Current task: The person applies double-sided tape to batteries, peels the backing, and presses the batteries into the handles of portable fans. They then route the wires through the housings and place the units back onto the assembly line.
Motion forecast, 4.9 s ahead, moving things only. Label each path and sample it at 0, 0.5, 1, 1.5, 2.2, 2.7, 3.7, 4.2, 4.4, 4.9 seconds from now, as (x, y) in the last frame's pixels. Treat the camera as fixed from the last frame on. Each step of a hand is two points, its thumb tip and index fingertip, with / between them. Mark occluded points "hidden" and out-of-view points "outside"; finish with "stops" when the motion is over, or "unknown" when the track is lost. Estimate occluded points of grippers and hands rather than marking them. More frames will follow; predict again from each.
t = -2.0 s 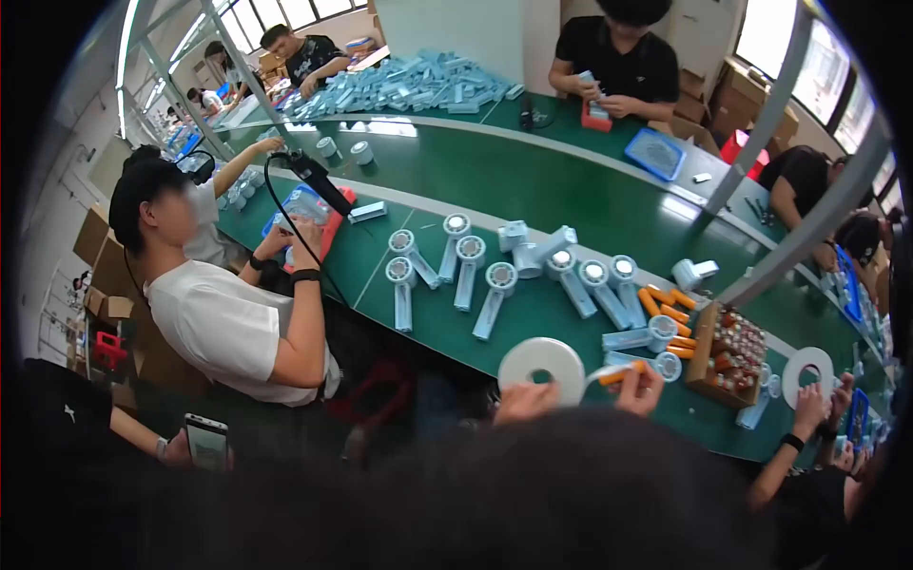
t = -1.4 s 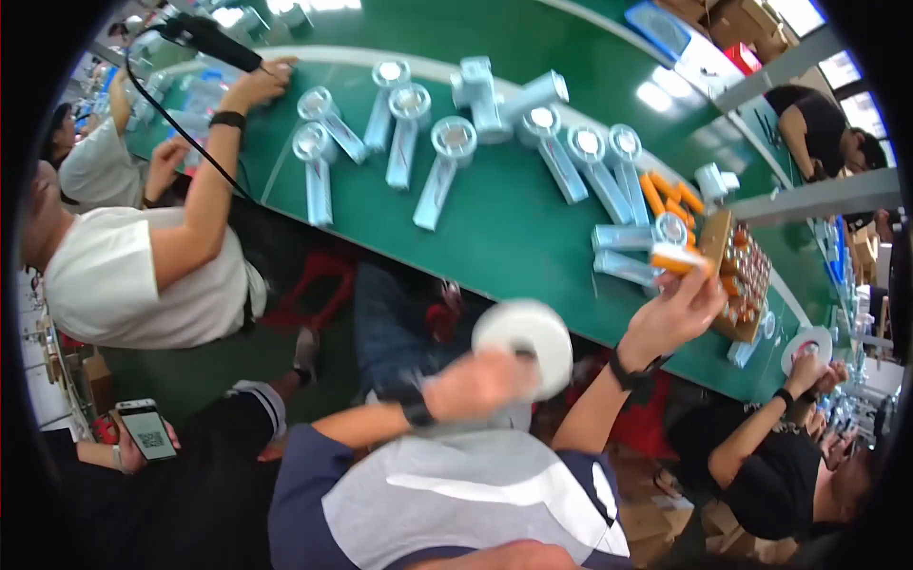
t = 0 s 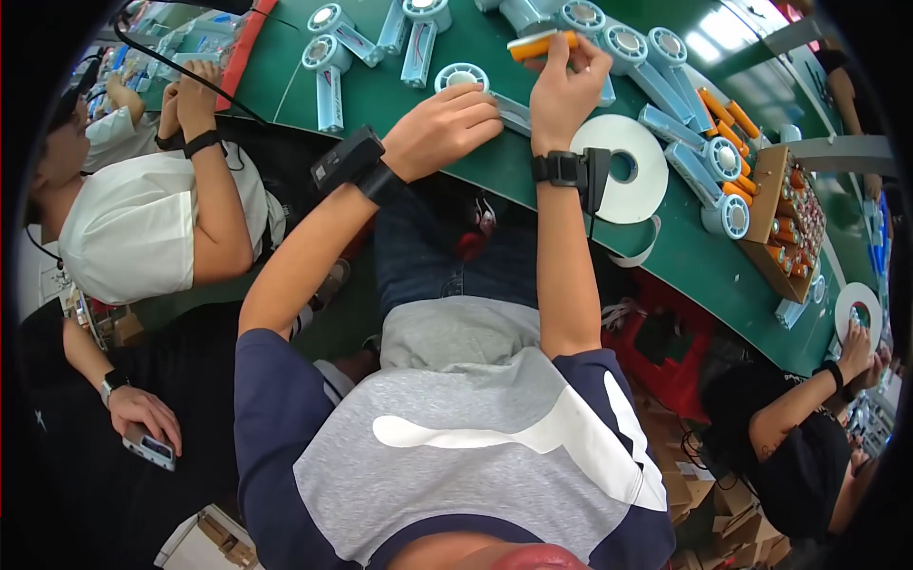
orange battery: (541, 46) (538, 58) (494, 109) (554, 53) (540, 63) (558, 128) (512, 130) (489, 132) (481, 119) (477, 112)
light blue fan housing: (482, 95) (481, 103) (220, 141) (220, 141) (467, 110) (456, 108) (450, 115) (435, 113) (433, 96) (436, 86)
right hand: (565, 36)/(576, 36) (550, 43)/(566, 45) (530, 116)/(544, 106) (579, 58)/(592, 54) (578, 77)/(589, 71) (598, 154)/(614, 140) (538, 152)/(523, 135) (538, 146)/(531, 135) (533, 149)/(522, 142) (521, 150)/(499, 149)

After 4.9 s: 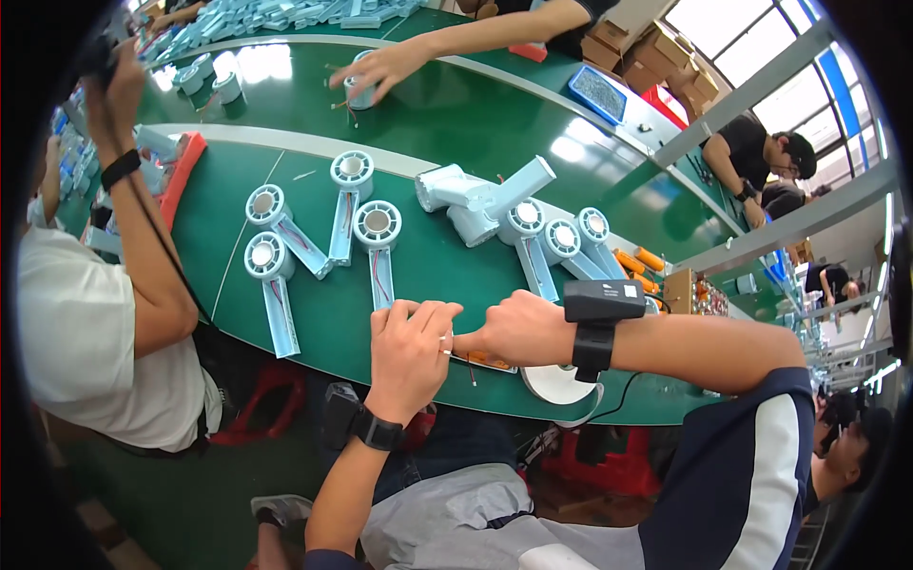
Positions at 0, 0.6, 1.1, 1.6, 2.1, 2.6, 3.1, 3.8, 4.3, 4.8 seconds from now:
white double-sided tape roll: (562, 370) (562, 370) (562, 370) (562, 370) (562, 370) (559, 353) (538, 378) (559, 366) stops
orange battery: (488, 359) (638, 373) (462, 86) (627, 171) stops
light blue fan housing: (464, 351) (575, 370) (453, 92) (617, 183) stops
orange battery: hidden (642, 302) (642, 302) (631, 297) (589, 334) (619, 377) (614, 406) (680, 389) (589, 385) (629, 389)
left hand: (445, 329)/(456, 313) (426, 373)/(440, 334) (408, 117)/(404, 81) (587, 416)/(561, 425) (544, 419)/(521, 427) (533, 395)/(568, 362) (495, 430)/(541, 394) (570, 428)/(596, 386) (573, 400)/(557, 371) (509, 308)/(529, 287)
right hand: (481, 348)/(460, 349) (523, 391)/(513, 360) (662, 321)/(662, 315) (623, 302)/(625, 293) (584, 335)/(583, 331) (605, 386)/(618, 365) (598, 404)/(597, 376) (674, 388)/(684, 383) (563, 412)/(587, 405) (625, 385)/(620, 360)

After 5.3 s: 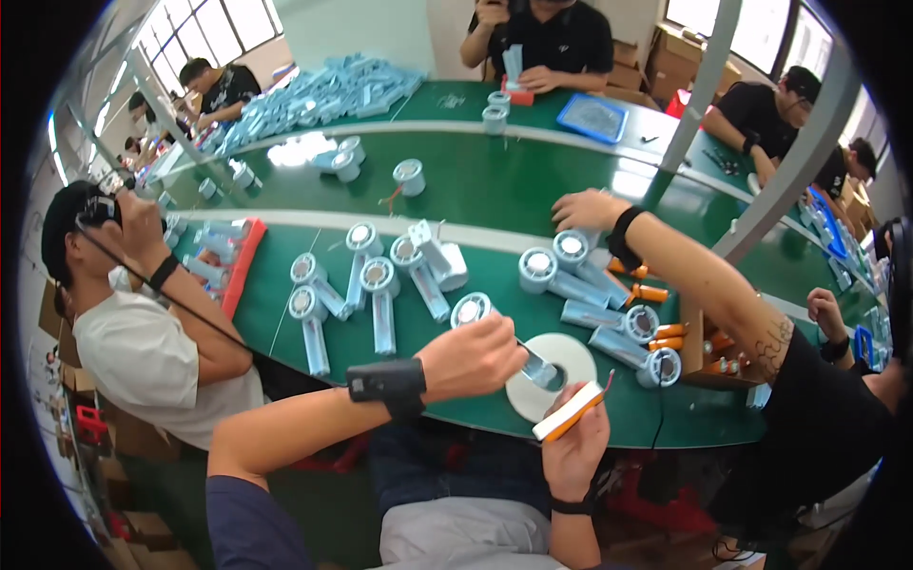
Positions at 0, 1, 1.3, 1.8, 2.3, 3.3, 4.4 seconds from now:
orange battery: (569, 412) (508, 351) (479, 360) (482, 358) (487, 367) hidden hidden
light blue fan housing: (499, 338) (441, 360) (435, 358) (452, 358) (458, 372) (456, 372) (451, 364)
left hand: (504, 355)/(498, 356) (449, 360)/(456, 326) (451, 354)/(450, 318) (454, 362)/(458, 327) (459, 389)/(457, 343) (454, 379)/(457, 345) (463, 381)/(457, 335)
right hand: (591, 410)/(575, 380) (520, 364)/(505, 341) (497, 369)/(479, 353) (472, 368)/(491, 356) (484, 346)/(491, 340) (468, 373)/(481, 374) (471, 387)/(469, 372)

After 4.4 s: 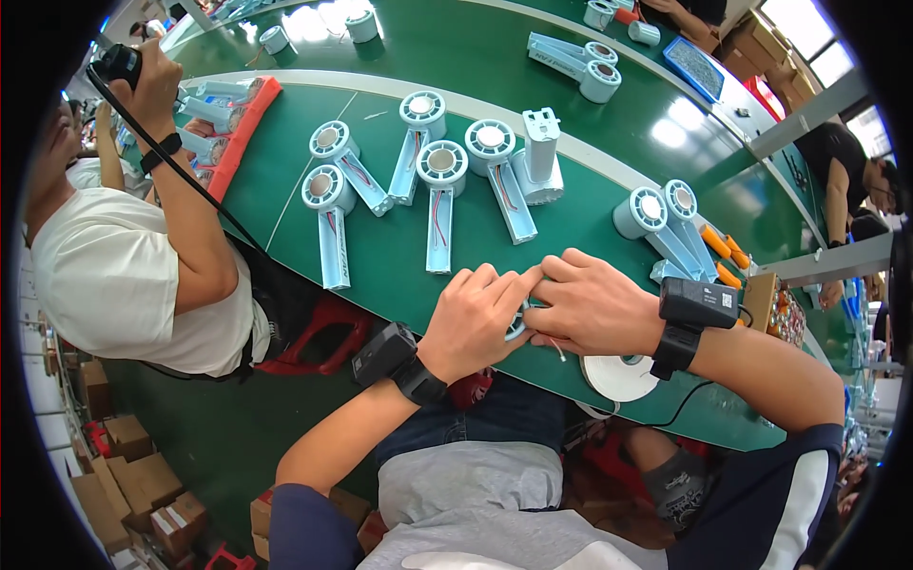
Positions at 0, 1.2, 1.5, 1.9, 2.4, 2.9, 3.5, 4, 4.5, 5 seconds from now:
white double-sided tape roll: (623, 361) (623, 361) (623, 361) (623, 361) (623, 361) (623, 361) (623, 361) (623, 361) (675, 424) (499, 392)
orange battery: hidden (604, 310) (572, 312) (583, 315) hidden hidden hidden (557, 306) (785, 315) (803, 232)
light blue fan housing: (531, 311) (541, 312) (536, 313) (538, 316) (536, 314) (530, 304) (528, 311) (538, 309) (777, 310) (793, 237)
orange battery: (728, 275) (728, 275) (728, 275) (728, 275) (728, 275) (728, 275) (728, 275) (728, 275) (728, 275) (754, 372)
left hand: (524, 325)/(537, 270) (525, 322)/(545, 263) (525, 319)/(546, 261) (531, 320)/(549, 263) (537, 317)/(548, 265) (538, 322)/(539, 319) (513, 330)/(520, 272) (521, 334)/(541, 297) (614, 277)/(674, 235) (498, 366)/(500, 345)
right hand: (537, 337)/(540, 319) (612, 329)/(625, 304) (587, 325)/(582, 310) (596, 333)/(583, 324) (584, 325)/(573, 314) (565, 312)/(560, 304) (526, 315)/(524, 303) (523, 311)/(517, 308) (720, 276)/(721, 271) (760, 374)/(757, 364)

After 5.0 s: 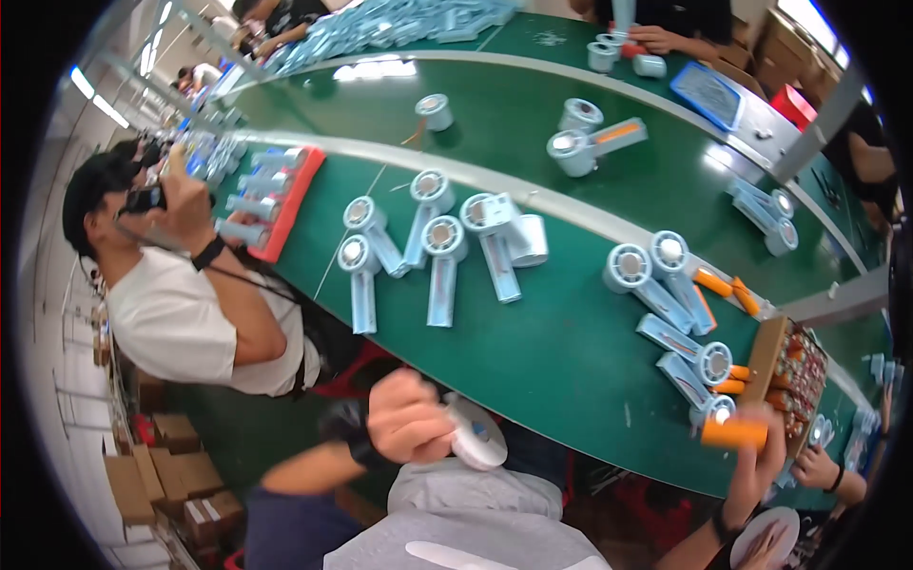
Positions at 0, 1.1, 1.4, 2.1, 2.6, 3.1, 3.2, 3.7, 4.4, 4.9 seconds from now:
white double-sided tape roll: (474, 432) (543, 552) (543, 555) (532, 487) (494, 444) (482, 397) (486, 396) (475, 388) (476, 399) (469, 397)
orange battery: (735, 432) (575, 505) (582, 498) (598, 480) (608, 430) (615, 386) (614, 383) (602, 374) (558, 358) (518, 411)
left hand: (477, 411)/(477, 395) (489, 515)/(506, 475) (520, 527)/(538, 512) (457, 502)/(465, 471) (473, 499)/(493, 428) (498, 454)/(481, 398) (500, 453)/(487, 395) (496, 445)/(477, 386) (493, 454)/(477, 396) (483, 451)/(480, 408)
right hand: (740, 434)/(744, 422) (548, 533)/(539, 506) (549, 524)/(529, 488) (559, 487)/(568, 471) (617, 371)/(625, 351) (621, 407)/(636, 388) (616, 399)/(630, 383) (599, 387)/(610, 372) (555, 366)/(553, 337) (513, 406)/(517, 378)

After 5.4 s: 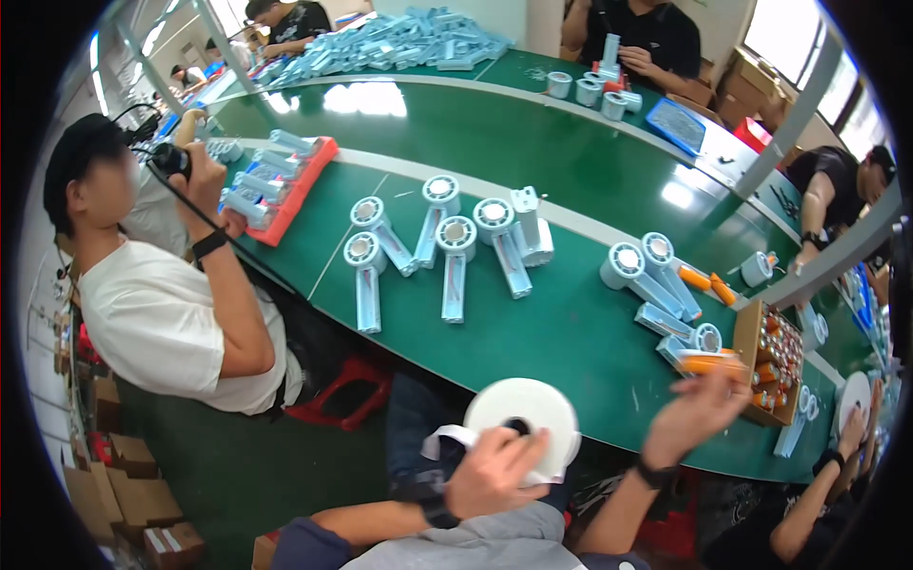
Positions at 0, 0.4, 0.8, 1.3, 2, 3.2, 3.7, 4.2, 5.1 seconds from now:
white double-sided tape roll: (521, 430) (612, 370) (612, 370) (612, 370) (612, 370) (612, 370) (611, 368) (583, 366) (572, 372)
orange battery: (712, 365) (651, 419) (573, 435) (556, 347) (551, 370) (587, 122) hidden hidden hidden
light blue fan housing: (455, 261) (455, 261) (452, 265) (498, 350) (489, 349) (582, 126) (628, 181) stops
orange battery: (726, 355) (726, 355) (726, 355) (726, 355) (726, 355) (726, 355) (718, 349) (606, 341) (651, 430)
left hand: (539, 471)/(547, 424) (480, 345)/(495, 315) (458, 294)/(480, 278) (485, 335)/(487, 333) (495, 350)/(499, 340) (565, 156)/(555, 119) (611, 417)/(615, 397) (492, 399)/(496, 397) (539, 423)/(579, 383)
right hand: (717, 371)/(720, 368) (669, 420)/(687, 404) (584, 432)/(600, 410) (570, 351)/(578, 340) (554, 378)/(542, 366) (727, 362)/(727, 353) (711, 352)/(714, 345) (599, 348)/(608, 340) (641, 421)/(647, 396)

